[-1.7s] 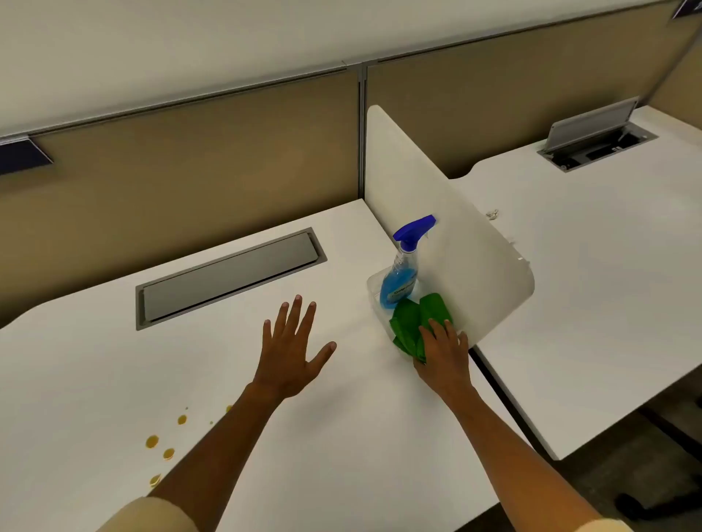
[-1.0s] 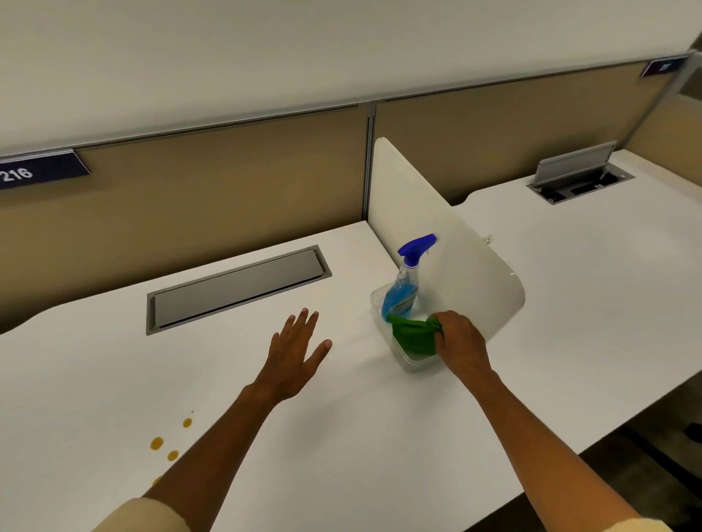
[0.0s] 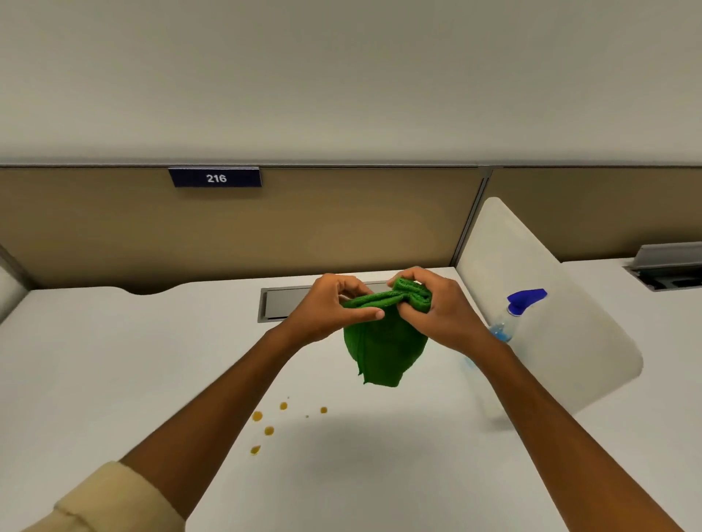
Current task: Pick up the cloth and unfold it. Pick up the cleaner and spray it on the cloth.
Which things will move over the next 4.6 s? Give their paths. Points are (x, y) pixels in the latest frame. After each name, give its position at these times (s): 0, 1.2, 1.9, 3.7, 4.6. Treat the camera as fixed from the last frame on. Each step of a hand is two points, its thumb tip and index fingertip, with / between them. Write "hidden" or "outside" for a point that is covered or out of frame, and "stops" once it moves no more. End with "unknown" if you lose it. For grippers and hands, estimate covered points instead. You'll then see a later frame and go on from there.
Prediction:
green cloth: (385, 338) (299, 344) (291, 383) (330, 266) (285, 257)
blue spray cleaner bottle: (505, 326) (505, 326) (505, 326) (502, 331) (516, 278)
left hand: (382, 313)/(378, 303) (248, 307)/(253, 324) (337, 240)/(358, 300) (285, 158)/(306, 205) (190, 145)/(248, 189)
right hand: (399, 303)/(392, 283) (331, 288)/(315, 277) (340, 302)/(331, 293) (500, 304)/(527, 307) (509, 229)/(504, 225)

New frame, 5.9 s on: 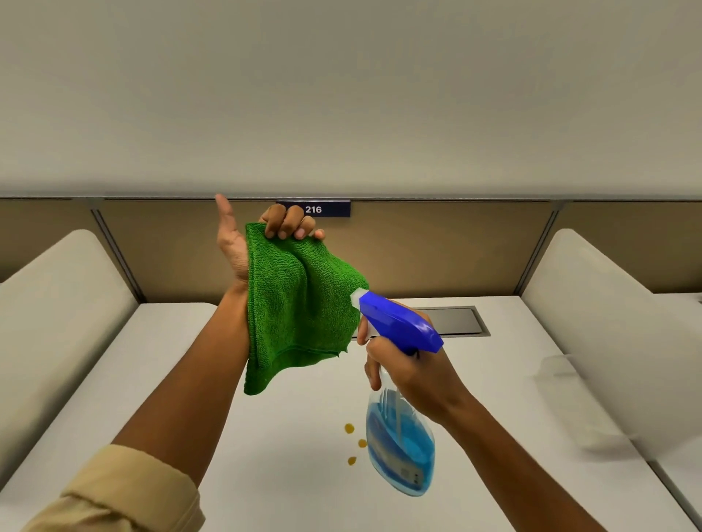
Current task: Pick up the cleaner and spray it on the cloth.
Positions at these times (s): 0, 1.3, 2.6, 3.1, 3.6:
green cloth: (298, 302) (370, 283) (400, 286) (419, 295) (434, 296)
blue spray cleaner bottle: (399, 415) (499, 406) (542, 412) (555, 416) (576, 416)
left hand: (228, 193)/(274, 237) (306, 178)/(345, 221) (345, 181)/(380, 225) (367, 187)/(400, 230) (387, 189)/(419, 233)
right hand: (368, 343)/(362, 343) (438, 330)/(451, 345) (466, 330)/(478, 340) (489, 332)/(507, 347) (515, 330)/(528, 344)

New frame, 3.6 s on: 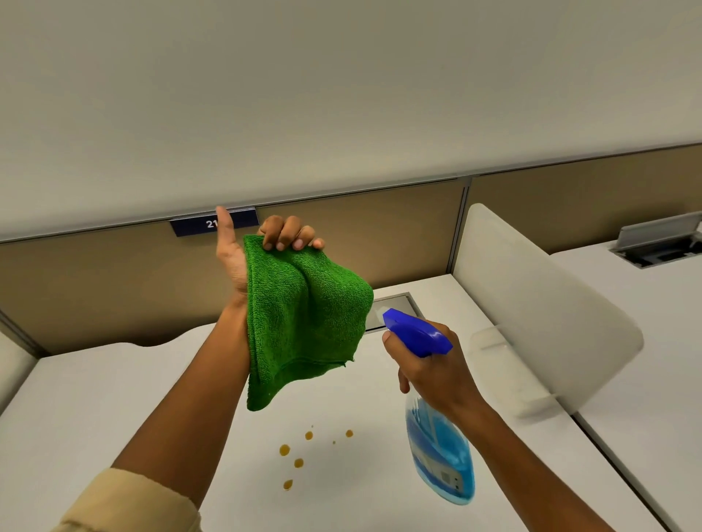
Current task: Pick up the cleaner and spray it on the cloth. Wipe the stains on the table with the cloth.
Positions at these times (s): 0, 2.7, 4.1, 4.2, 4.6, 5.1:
green cloth: (304, 313) (326, 323) (287, 368) (298, 370) (354, 350) (455, 332)
blue spray cleaner bottle: (435, 426) (532, 447) (538, 457) stops
left hand: (229, 204)/(271, 248) (284, 222)/(310, 265) (190, 253)/(231, 289) (200, 258)/(239, 291) (247, 266)/(279, 304) (252, 315)/(282, 330)
right hand: (385, 336)/(395, 351) (536, 409)/(576, 388) (339, 400)/(330, 390) (345, 415)/(337, 399) (387, 350)/(361, 340) (465, 341)/(451, 326)

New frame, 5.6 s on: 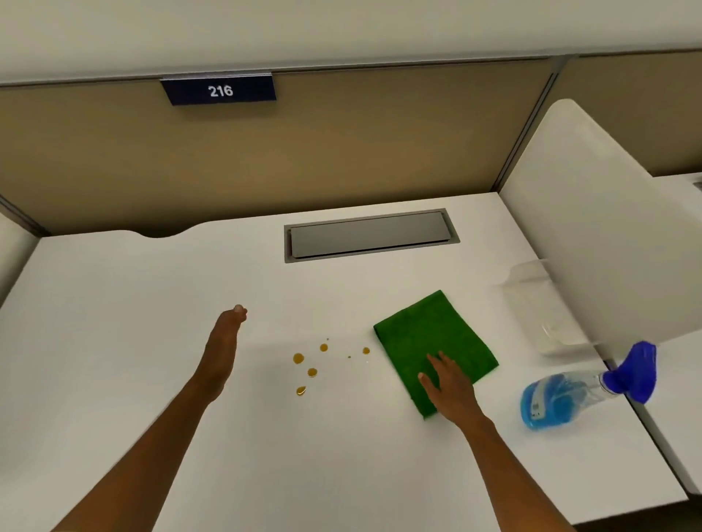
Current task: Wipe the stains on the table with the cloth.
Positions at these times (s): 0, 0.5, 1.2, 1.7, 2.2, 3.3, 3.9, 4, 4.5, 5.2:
green cloth: (435, 350) (434, 350) (386, 335) (272, 379) (331, 379) (265, 393) (395, 374) (380, 389) (267, 391) (364, 343)
left hand: (237, 311)/(250, 310) (235, 383)/(215, 363) (241, 399)/(225, 374) (220, 406)/(211, 378) (219, 405)/(211, 378) (216, 406)/(213, 379) (217, 404)/(205, 377) stops
right hand: (421, 375)/(429, 357) (415, 345)/(435, 320) (353, 331)/(373, 307) (238, 389)/(256, 351) (298, 383)/(316, 350) (230, 405)/(247, 370) (363, 370)/(388, 348) (346, 386)/(372, 361) (233, 397)/(256, 362) (332, 340)/(357, 319)

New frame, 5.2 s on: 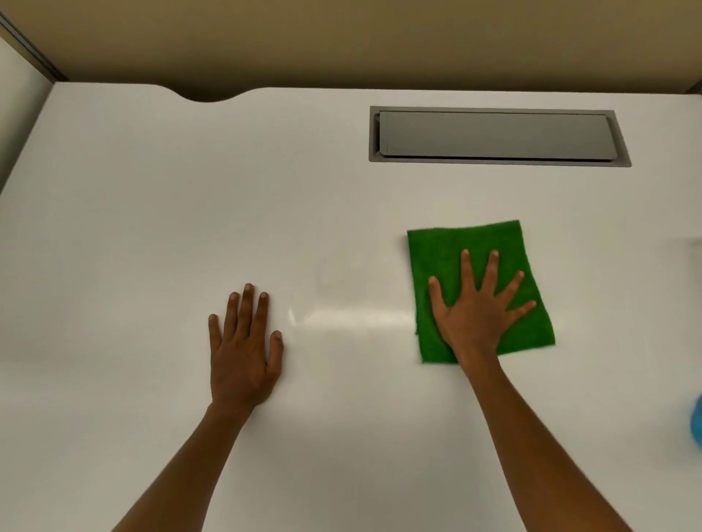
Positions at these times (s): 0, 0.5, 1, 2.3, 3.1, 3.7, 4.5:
green cloth: (477, 291) (345, 325) (322, 285) (562, 277) (312, 322) (333, 437) (551, 304)
right hand: (433, 279)/(467, 256) (302, 323)/(334, 283) (285, 292)/(307, 252) (520, 256)/(558, 246) (277, 327)/(294, 289) (287, 476)/(300, 413) (506, 284)/(542, 270)

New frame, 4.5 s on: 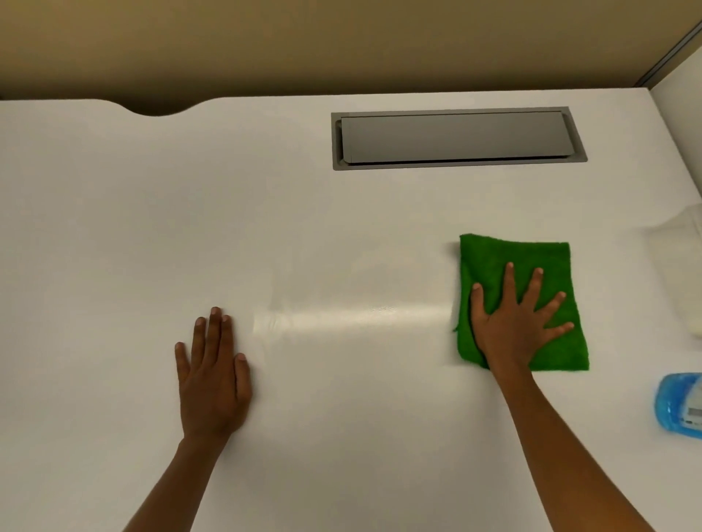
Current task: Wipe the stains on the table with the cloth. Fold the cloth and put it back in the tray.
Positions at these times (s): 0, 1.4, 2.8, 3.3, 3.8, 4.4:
green cloth: (520, 304) (335, 391) hidden hidden outside outside
left hand: (234, 357)/(221, 319) (260, 370)/(240, 316) unknown
right hand: (476, 287)/(510, 270) (301, 389)/(307, 351) unknown

